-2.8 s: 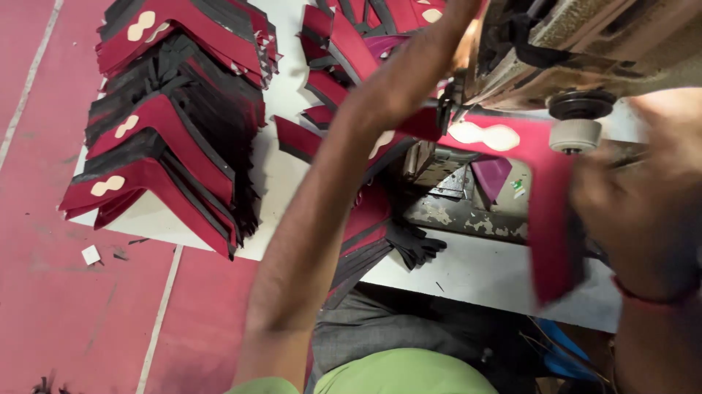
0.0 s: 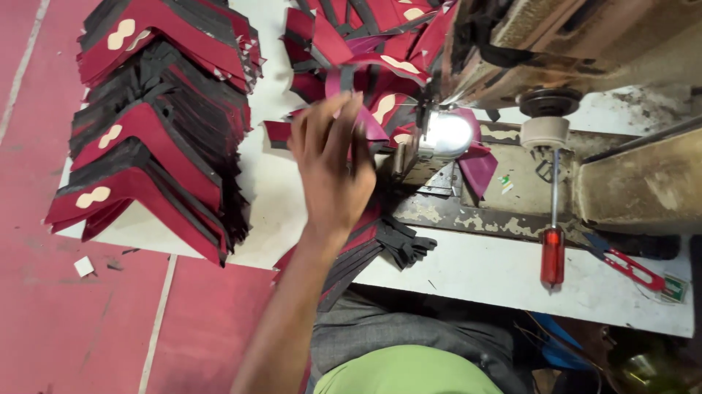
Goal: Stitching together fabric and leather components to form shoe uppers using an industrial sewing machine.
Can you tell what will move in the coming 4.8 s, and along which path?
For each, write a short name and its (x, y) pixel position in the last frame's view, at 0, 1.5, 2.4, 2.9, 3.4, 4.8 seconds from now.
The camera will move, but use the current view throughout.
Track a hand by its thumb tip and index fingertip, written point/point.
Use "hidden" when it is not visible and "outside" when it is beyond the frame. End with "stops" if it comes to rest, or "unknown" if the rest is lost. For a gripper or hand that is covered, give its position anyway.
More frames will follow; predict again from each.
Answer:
red shoe upper with purple lining: (362, 228) (353, 233) (417, 230) (383, 190) (372, 183) (425, 182)
left hand: (363, 124)/(367, 96) (359, 249)/(343, 222) (394, 209)/(358, 167) (391, 134)/(401, 107) (397, 132)/(406, 107) (407, 157)/(396, 112)
right hand: (659, 231)/(668, 222) (437, 271)/(438, 260) (431, 208)/(435, 239) (406, 182)/(390, 194) (392, 182)/(383, 208) (449, 180)/(441, 202)

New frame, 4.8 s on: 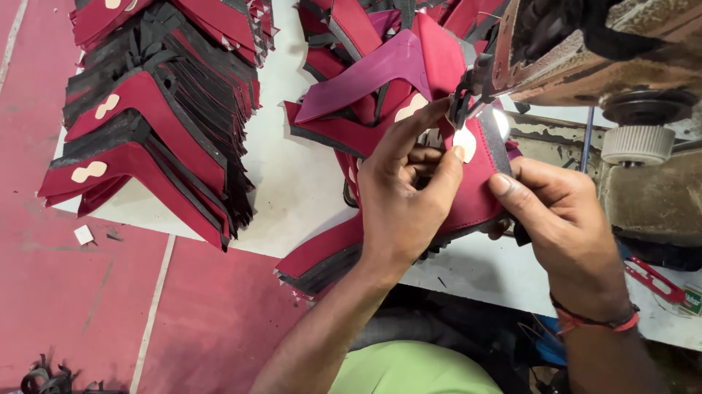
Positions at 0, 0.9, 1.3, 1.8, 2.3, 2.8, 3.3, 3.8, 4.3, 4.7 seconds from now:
red shoe upper with purple lining: (474, 186) (431, 164) (462, 166) (476, 152) (472, 154) (469, 157) (478, 151) (513, 114) (498, 112) (479, 115)
left hand: (456, 156)/(450, 104) (440, 128)/(476, 69) (451, 134)/(444, 69) (444, 131)/(432, 66) (448, 127)/(441, 58) (437, 49)/outside (474, 64)/(509, 58) (429, 140)/(437, 105) (421, 147)/(430, 117) (427, 144)/(429, 137)
right hand: (498, 184)/(487, 207) (440, 183)/(422, 213) (493, 176)/(482, 206) (516, 152)/(503, 181) (513, 179)/(493, 171) (504, 180)/(486, 179) (513, 183)/(494, 174) (487, 204)/(520, 158) (403, 217)/(425, 184) (406, 212)/(420, 184)

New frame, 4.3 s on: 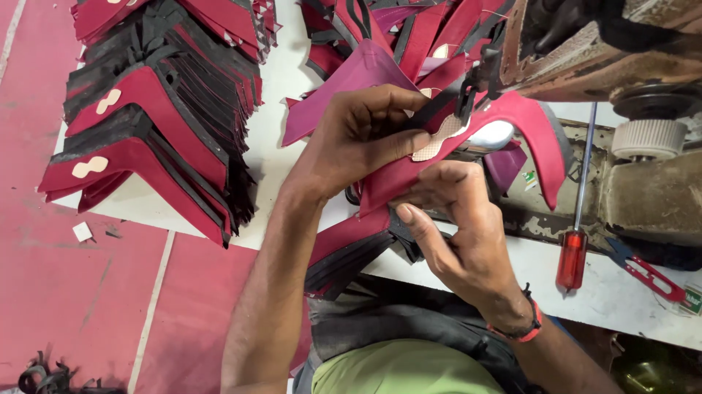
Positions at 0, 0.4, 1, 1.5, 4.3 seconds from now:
red shoe upper with purple lining: (499, 109) (479, 112) (456, 124) (456, 129) (453, 139)
left hand: (422, 144)/(431, 114) (428, 141)/(430, 134) (451, 161)/(441, 151) (439, 141)/(444, 130) outside/(501, 30)
right hand: (403, 213)/(425, 181) (406, 208)/(421, 181) (469, 222)/(477, 192) (426, 213)/(431, 198) outside

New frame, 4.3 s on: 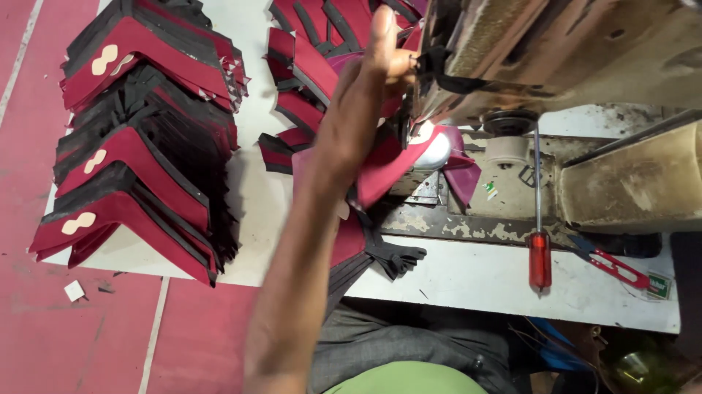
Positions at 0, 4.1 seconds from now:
left hand: (388, 42)/(418, 70) (359, 270)/(337, 236)
right hand: (645, 203)/(656, 186) (549, 247)/(560, 221)

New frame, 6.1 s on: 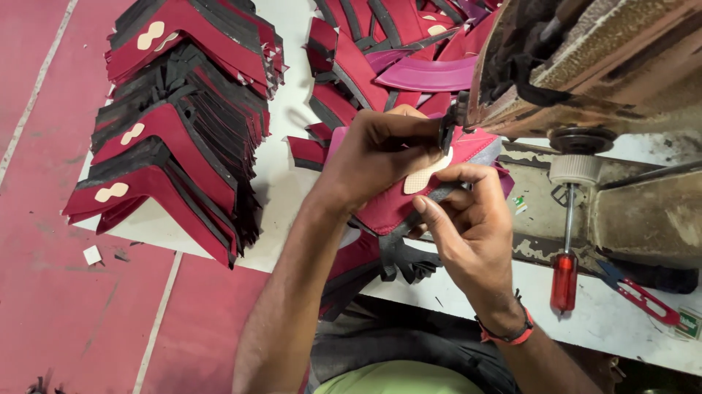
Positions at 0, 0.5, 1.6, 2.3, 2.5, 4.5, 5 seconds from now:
red shoe upper with purple lining: (395, 206) (379, 196) (449, 216) (396, 183) (396, 183) (456, 180) (456, 180)
left hand: (434, 158)/(448, 130) (394, 177)/(425, 129) (436, 179)/(427, 137) (423, 155)/(458, 131) (426, 157)/(461, 114) (440, 154)/(444, 84) (469, 82)/(487, 74)
right hand: (418, 205)/(439, 179) (373, 223)/(384, 204) (470, 224)/(462, 206) (406, 208)/(404, 202) (411, 207)/(410, 198) unknown

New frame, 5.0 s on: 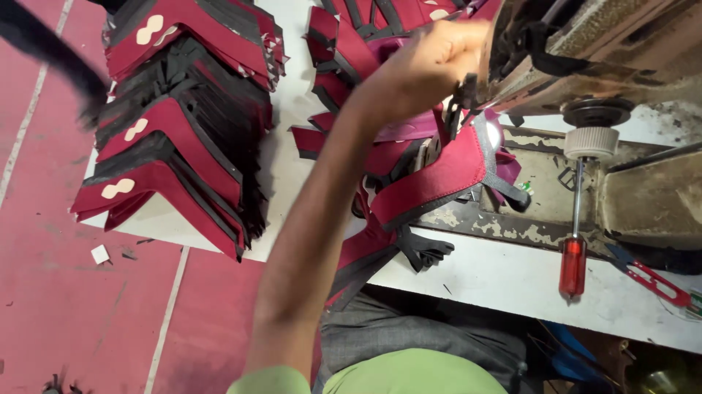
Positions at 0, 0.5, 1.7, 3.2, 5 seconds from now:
red shoe upper with purple lining: (458, 162) (477, 125) (426, 145) (432, 143) (448, 130)
left hand: (470, 62)/(488, 53) (412, 147)/(418, 128) (407, 160)/(415, 120) (434, 142)/(439, 80) (429, 132)/(421, 71)

